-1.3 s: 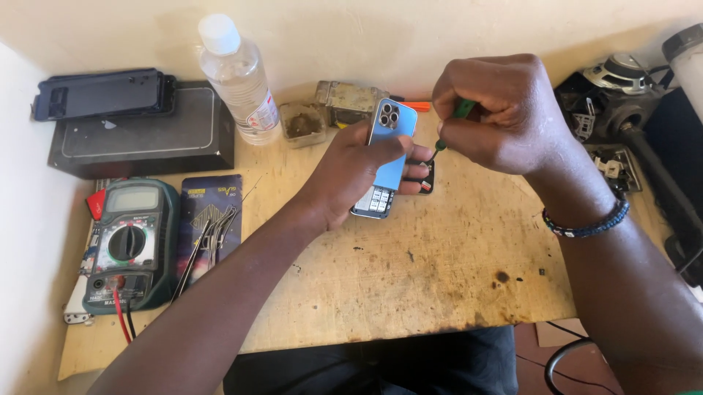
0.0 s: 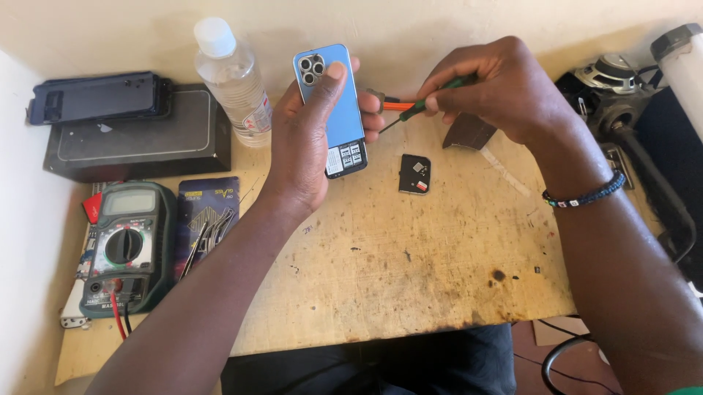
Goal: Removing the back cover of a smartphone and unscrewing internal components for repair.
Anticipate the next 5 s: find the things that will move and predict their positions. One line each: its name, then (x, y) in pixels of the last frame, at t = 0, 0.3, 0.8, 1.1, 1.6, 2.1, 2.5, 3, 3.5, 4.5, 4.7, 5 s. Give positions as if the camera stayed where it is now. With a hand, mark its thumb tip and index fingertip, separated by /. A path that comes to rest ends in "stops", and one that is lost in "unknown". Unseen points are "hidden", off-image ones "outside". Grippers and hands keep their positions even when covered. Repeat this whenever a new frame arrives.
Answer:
blue smartphone: (332, 112) (332, 111) (328, 109) (327, 108) (326, 109) (329, 110) (348, 115) (352, 119) (352, 121) (354, 125) (345, 117) (341, 118)
green-handled screwdriver: (423, 105) (420, 123) (430, 123) (443, 124) (441, 103) (417, 130) (414, 125) (414, 125) hidden hidden hidden hidden
flat dark brown piece: (472, 127) (472, 127) (479, 139) (496, 145) (492, 131) (509, 105) stops
left hand: (337, 68)/(358, 67) (336, 68)/(360, 66) (332, 64)/(354, 62) (329, 64)/(352, 62) (329, 64)/(352, 65) (332, 65)/(354, 65) (317, 60)/(370, 82) (315, 63)/(374, 77) (312, 65)/(355, 57) (312, 76)/(355, 57) (300, 68)/(345, 53) (298, 69)/(341, 56)
right hand: (424, 104)/(418, 97) (433, 124)/(422, 120) (448, 121)/(432, 120) (468, 120)/(448, 125) (463, 109)/(443, 106) (428, 123)/(417, 124) (414, 95)/(408, 100) (376, 131)/(381, 81) (357, 151)/(364, 106) (359, 149)/(360, 117) (351, 136)/(347, 107) (347, 131)/(343, 107)

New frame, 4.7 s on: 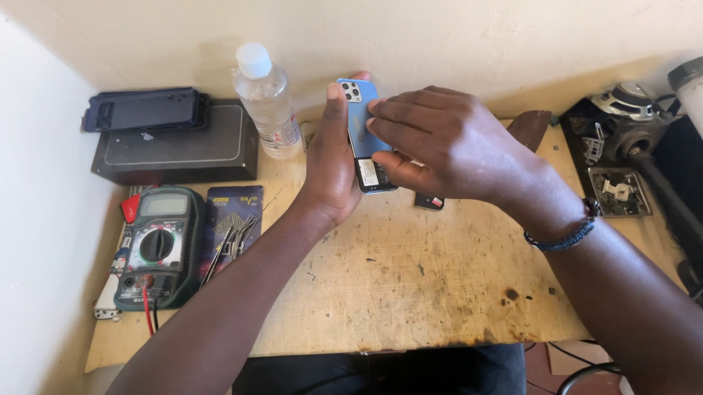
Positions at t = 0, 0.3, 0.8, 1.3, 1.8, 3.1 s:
left hand: (328, 90)/(369, 77) (326, 90)/(365, 79) (324, 95)/(357, 86) (333, 94)/(370, 84) (336, 101)/(372, 88) (343, 93)/(374, 79)
right hand: (373, 153)/(370, 126) (370, 149)/(366, 126) (356, 149)/(352, 138) (370, 139)/(362, 130) (366, 162)/(358, 138) (368, 162)/(365, 134)

